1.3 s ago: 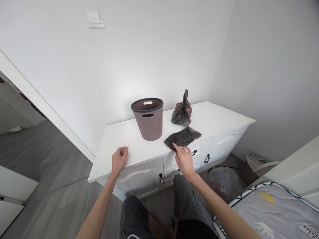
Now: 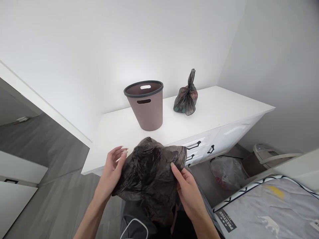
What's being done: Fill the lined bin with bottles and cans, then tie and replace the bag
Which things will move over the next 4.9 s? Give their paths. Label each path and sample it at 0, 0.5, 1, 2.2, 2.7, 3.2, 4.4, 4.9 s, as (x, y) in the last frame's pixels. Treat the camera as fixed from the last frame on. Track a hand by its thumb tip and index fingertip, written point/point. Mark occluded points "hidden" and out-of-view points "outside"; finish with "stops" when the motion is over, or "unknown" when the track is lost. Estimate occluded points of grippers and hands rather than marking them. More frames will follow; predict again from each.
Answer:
empty black bin liner: (151, 176) (154, 179) (137, 164) (137, 190) (135, 186) (133, 172) (98, 117) (48, 78)
left hand: (128, 155)/(127, 147) (123, 161)/(127, 161) (98, 138)/(87, 156) (121, 156)/(118, 149) (121, 176)/(120, 160) (89, 167)/(96, 141) (105, 128)/(97, 72) unknown
right hand: (173, 165)/(167, 161) (184, 164)/(176, 160) (175, 162)/(174, 177) (165, 178)/(166, 202) (170, 177)/(153, 184) (188, 176)/(186, 199) (110, 137)/(106, 109) (110, 83)/(115, 72)

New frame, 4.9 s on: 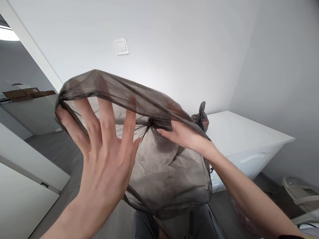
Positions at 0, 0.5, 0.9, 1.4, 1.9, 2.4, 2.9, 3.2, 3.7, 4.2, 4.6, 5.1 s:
empty black bin liner: (150, 143) (166, 119) (175, 126) (167, 115) (164, 108) (161, 118) (163, 118) (164, 124) (163, 124) (163, 123) (163, 123) (163, 128)
left hand: (141, 141)/(140, 102) (160, 123)/(155, 79) (167, 125)/(165, 91) (158, 115)/(154, 90) unknown
right hand: (157, 130)/(158, 121) (171, 115)/(170, 92) (182, 121)/(174, 100) (176, 111)/(171, 98) (167, 103)/(160, 87) (175, 110)/(168, 103) (173, 101)/(173, 105) (174, 110)/(175, 119) (182, 123)/(182, 125) (186, 137)/(180, 136) (180, 140)/(176, 130) (183, 143)/(177, 142)

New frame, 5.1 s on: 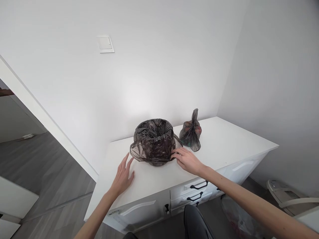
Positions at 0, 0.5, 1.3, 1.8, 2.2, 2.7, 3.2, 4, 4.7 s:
mauve plastic waste bin: (156, 146) (156, 146) (151, 150) (188, 163) (208, 149) (220, 140) stops
empty black bin liner: (155, 141) (153, 143) (151, 142) (186, 147) (205, 138) (219, 131) (225, 132) stops
left hand: (133, 170)/(136, 159) (128, 177)/(126, 170) (129, 177)/(128, 169) (128, 177)/(128, 169) (128, 175)/(128, 168) (128, 176)/(128, 168) (128, 176)/(128, 168) (135, 177)/(130, 168) (135, 177)/(130, 168)
right hand: (179, 158)/(171, 158) (155, 135)/(147, 132) (155, 150)/(155, 143) (203, 161)/(212, 157) unknown

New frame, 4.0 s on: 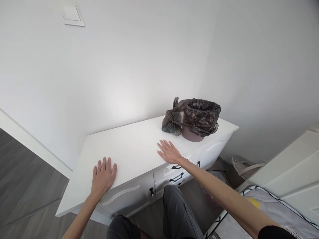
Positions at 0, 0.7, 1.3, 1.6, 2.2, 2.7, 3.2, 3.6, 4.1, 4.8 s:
filled black trash bag: (171, 122) (171, 122) (171, 122) (171, 122) (169, 121) (163, 123) (151, 138) (154, 138) (149, 142) (143, 145)
left hand: (115, 168)/(109, 160) (114, 167)/(109, 160) (115, 167)/(110, 160) (115, 166)/(110, 159) (113, 167)/(109, 160) (113, 168)/(109, 160) (113, 167)/(111, 160) (144, 138)/(147, 134) (143, 143)/(141, 143) (133, 145)/(133, 137)

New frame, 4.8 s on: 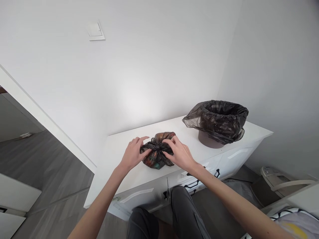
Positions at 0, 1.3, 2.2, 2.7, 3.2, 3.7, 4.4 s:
filled black trash bag: (159, 150) (147, 154) (148, 161) (148, 160) (147, 156) stops
orange drink can: hidden hidden hidden (143, 160) (128, 157) (98, 154) (109, 155)
left hand: (149, 149)/(149, 140) (127, 140)/(119, 141) (138, 170)/(138, 171) (146, 162)/(143, 154) (129, 164)/(123, 150) (103, 157)/(94, 151) (114, 151)/(105, 140)
right hand: (166, 152)/(165, 143) (173, 174)/(167, 162) (166, 184)/(161, 183) (156, 169)/(153, 162) (163, 154)/(160, 149) stops

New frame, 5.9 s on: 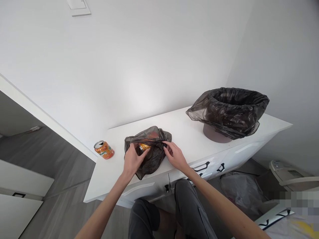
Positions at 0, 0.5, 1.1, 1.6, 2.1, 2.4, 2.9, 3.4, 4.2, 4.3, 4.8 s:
filled black trash bag: (149, 149) (146, 153) (145, 154) (146, 154) (145, 151) (145, 147) (145, 150) (143, 154) stops
orange drink can: (145, 146) (115, 160) (100, 164) (101, 163) (98, 163) stops
clear plastic bottle with teal cap: hidden hidden hidden hidden hidden hidden (133, 148) (70, 190) (80, 179) (78, 180) (79, 176)
left hand: (148, 148)/(140, 143) (105, 171)/(95, 157) (97, 167)/(86, 152) (99, 160)/(96, 153) (138, 154)/(139, 150) (134, 147)/(133, 146) (132, 150)/(128, 154) (46, 188)/(39, 184) (72, 167)/(56, 162) (72, 169)/(57, 164) (137, 166)/(140, 164)
right hand: (165, 148)/(162, 143) (164, 150)/(162, 145) (164, 151)/(163, 146) (165, 151)/(163, 145) (165, 149)/(163, 144) (165, 149)/(162, 144) (165, 149)/(162, 144) (165, 151)/(163, 146) (167, 150)/(167, 143) (169, 149)/(169, 142) (165, 149)/(173, 157)

